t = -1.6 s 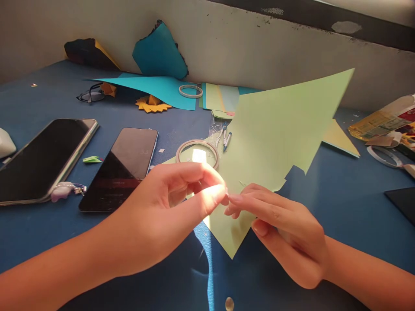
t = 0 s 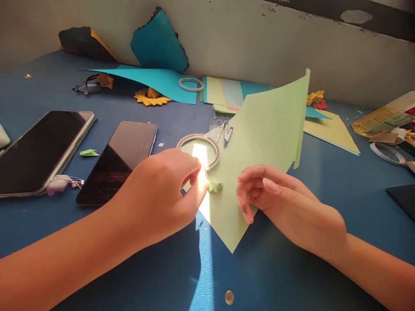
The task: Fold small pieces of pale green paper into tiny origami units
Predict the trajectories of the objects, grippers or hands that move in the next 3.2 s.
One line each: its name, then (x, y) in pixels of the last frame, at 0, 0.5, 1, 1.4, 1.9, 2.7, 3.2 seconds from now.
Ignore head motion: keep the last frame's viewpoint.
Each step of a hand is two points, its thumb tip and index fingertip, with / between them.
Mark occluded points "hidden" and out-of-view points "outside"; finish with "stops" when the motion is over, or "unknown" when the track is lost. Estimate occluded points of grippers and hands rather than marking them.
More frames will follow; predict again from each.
small folded pale green origami piece: (215, 186) (215, 186) (219, 190) (221, 188) (219, 182) (226, 174) (226, 181)
left hand: (194, 174)/(190, 191) (201, 182)/(211, 176) (207, 187)/(208, 187) (215, 189)/(214, 186) (211, 184)/(212, 185) (216, 179)/(217, 187) (222, 188)/(223, 207)
right hand: (261, 182)/(242, 185) (238, 194)/(234, 192) (230, 197)/(226, 199) (231, 195)/(226, 198) (235, 193)/(223, 186) (256, 180)/(239, 168) (244, 196)/(233, 191)

